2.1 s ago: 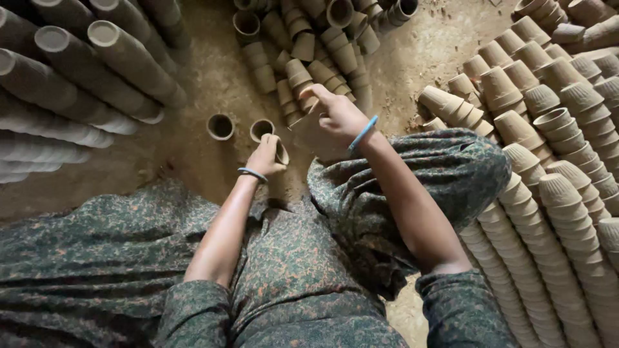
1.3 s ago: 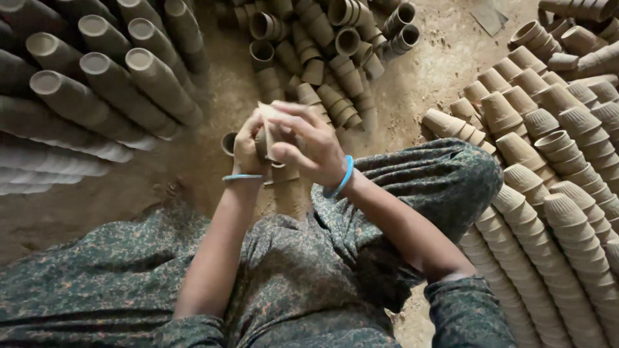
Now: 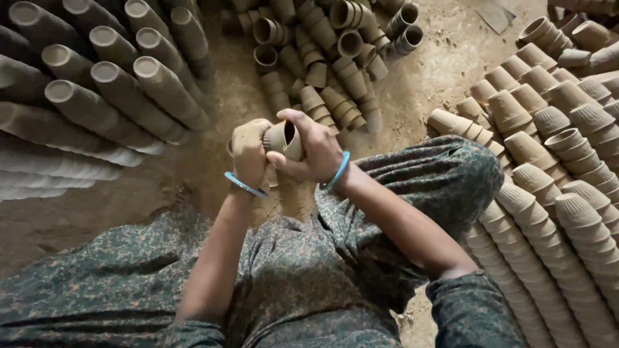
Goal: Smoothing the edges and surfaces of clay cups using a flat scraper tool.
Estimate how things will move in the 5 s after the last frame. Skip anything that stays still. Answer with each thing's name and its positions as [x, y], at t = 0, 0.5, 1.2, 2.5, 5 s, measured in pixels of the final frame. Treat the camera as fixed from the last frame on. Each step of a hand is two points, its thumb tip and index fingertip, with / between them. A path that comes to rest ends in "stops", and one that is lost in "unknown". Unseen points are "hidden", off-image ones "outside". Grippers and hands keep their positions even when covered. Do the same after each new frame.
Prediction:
flat scraper piece: [295, 145] [291, 153] [284, 158] [285, 147] [369, 84]
left hand: [267, 131]/[270, 126] [267, 124]/[276, 138] [259, 122]/[268, 136] [280, 132]/[277, 128] unknown
right hand: [268, 162]/[278, 114] [273, 154]/[282, 118] [267, 167]/[274, 123] [264, 154]/[279, 118] [310, 64]/[289, 72]

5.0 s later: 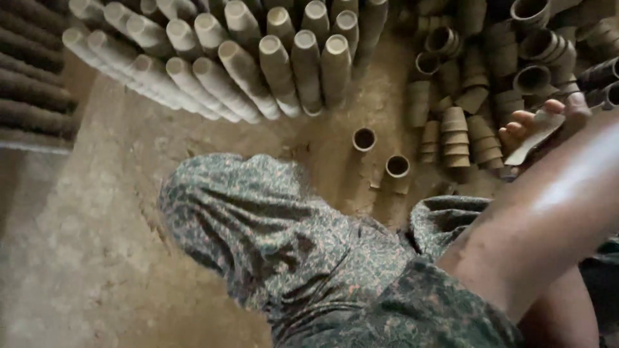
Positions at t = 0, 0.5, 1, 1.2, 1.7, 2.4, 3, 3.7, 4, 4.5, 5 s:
flat scraper piece: [534, 137] [527, 141] [521, 145] [532, 146] [502, 156] [421, 160] [459, 139] [430, 160] [407, 169] [405, 163] [406, 146]
small clay cup: [398, 166] [398, 166] [398, 166] [398, 166] [399, 163] [451, 156] [502, 139] [470, 150] [396, 163] [383, 160] [408, 151]
right hand: [481, 94]/[452, 91] [522, 85]/[492, 85] [577, 116]/[543, 109] [586, 118]/[554, 104] [522, 123]/[512, 110] [393, 165]/[424, 125] [444, 124]/[463, 104] [421, 133]/[416, 130] [383, 166]/[404, 130] [388, 157]/[406, 123] [404, 141]/[404, 120]

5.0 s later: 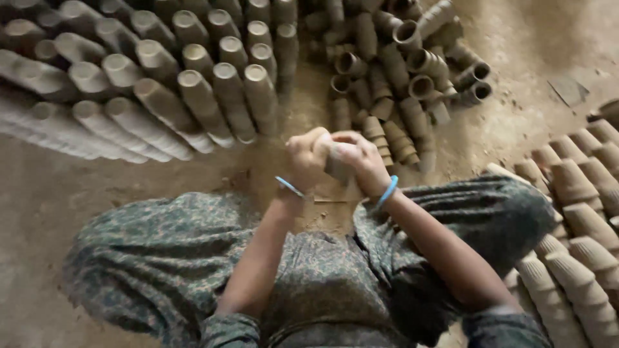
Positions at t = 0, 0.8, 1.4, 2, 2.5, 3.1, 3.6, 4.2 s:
flat scraper piece: [340, 159] [329, 180] [369, 141] [352, 157] [347, 171] [393, 140] [446, 121] [518, 88]
small clay cup: [334, 158] [319, 170] [321, 157] [336, 160] [353, 164] [314, 58] hidden hidden
left hand: [327, 136]/[327, 146] [330, 155]/[335, 160] [338, 150]/[331, 149] [322, 142]/[341, 147] [338, 145]/[348, 149] [311, 66]/[302, 43] [267, 6]/outside [349, 89]/[350, 61]
right hand: [338, 155]/[334, 137] [312, 181]/[332, 127] [351, 134]/[360, 125] [325, 163]/[362, 109] [356, 132]/[351, 126] [373, 134]/[390, 111] [426, 113]/[449, 84] [533, 78]/[523, 56]

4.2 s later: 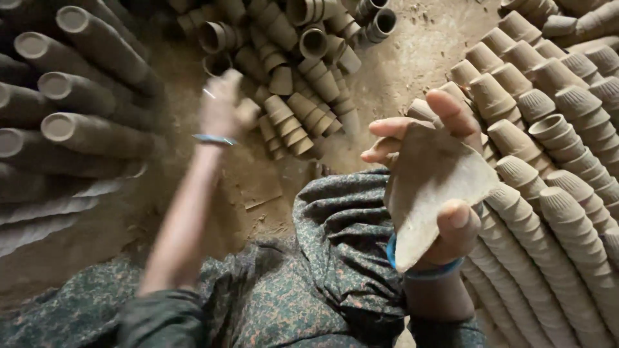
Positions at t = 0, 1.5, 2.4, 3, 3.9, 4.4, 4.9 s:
flat scraper piece: [433, 184] [397, 207] [322, 208] [270, 192] [280, 252] [271, 250] [267, 244]
short stack of clay cups: [288, 124] [262, 191] [265, 256] stops
small clay cup: hidden hidden [254, 202] [262, 223] [254, 249] [253, 232] [253, 231]
left hand: [250, 107]/[236, 73] [252, 184]/[253, 172] [219, 200]/[252, 183] [243, 206]/[260, 213] [230, 232]/[234, 232] [226, 222]/[235, 227] [232, 223]/[234, 231]
right hand: [449, 210]/[431, 99] [394, 220]/[391, 132] [292, 229]/[305, 155] [242, 200]/[244, 178] [252, 223]/[246, 218] [247, 236]/[250, 218] [235, 255]/[251, 222]

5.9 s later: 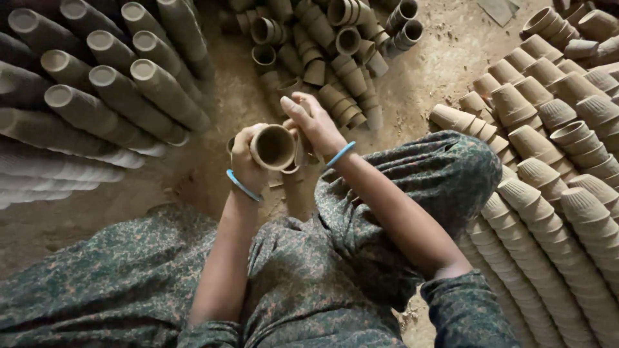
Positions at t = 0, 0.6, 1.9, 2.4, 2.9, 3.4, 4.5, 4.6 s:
flat scraper piece: [306, 130] [295, 127] [292, 148] [314, 162] [326, 138] [312, 144] [310, 122] [324, 112]
small clay cup: [274, 147] [285, 158] [281, 137] [287, 154] [279, 117] [292, 117] [290, 116] [298, 123]
left hand: [266, 134]/[269, 130] [275, 136]/[287, 143] [262, 130]/[275, 146] [265, 134]/[271, 141] [263, 112]/[261, 92] [296, 137]/[300, 129] [298, 135]/[296, 133] [300, 138]/[299, 136]
right hand: [286, 105]/[291, 94] [267, 127]/[277, 91] [269, 147]/[282, 120] [276, 123]/[274, 138] [313, 91]/[298, 103] [304, 93]/[308, 111] [301, 83]/[315, 105] [305, 78]/[320, 106]

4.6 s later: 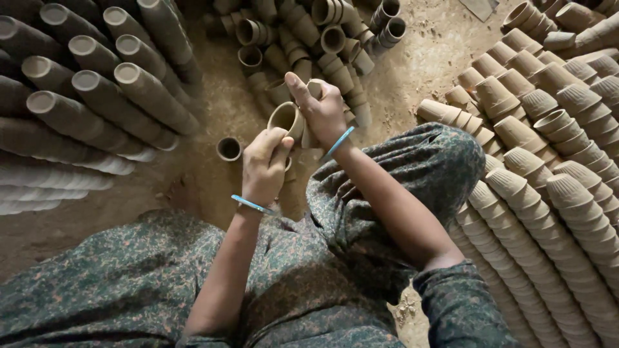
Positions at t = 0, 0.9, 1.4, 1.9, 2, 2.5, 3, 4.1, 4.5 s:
flat scraper piece: [311, 111] [306, 128] [310, 121] [273, 124] [294, 101] [338, 59] [317, 75] [331, 69] [321, 78]
short stack of clay cups: [286, 162] [286, 162] [286, 162] [286, 162] [286, 162] [286, 162] [286, 162] [286, 162] [265, 151]
small clay cup: [285, 123] [263, 116] [251, 129] [266, 126] [282, 141] [229, 105] [188, 76] [195, 70] [195, 70]
left hand: [288, 138]/[287, 136] [247, 115]/[253, 104] [225, 117]/[247, 99] [262, 122]/[282, 114] [276, 124]/[292, 114] [239, 114]/[224, 103] [201, 83]/[194, 81] [279, 162]/[276, 143] [274, 158]/[257, 137]
right hand: [290, 78]/[308, 105] [280, 101]/[289, 105] [289, 93]/[289, 98] [247, 123]/[268, 93] [265, 101]/[287, 77] [306, 75]/[323, 47] [295, 96]/[295, 43] [305, 85]/[321, 43] [299, 90]/[314, 52]

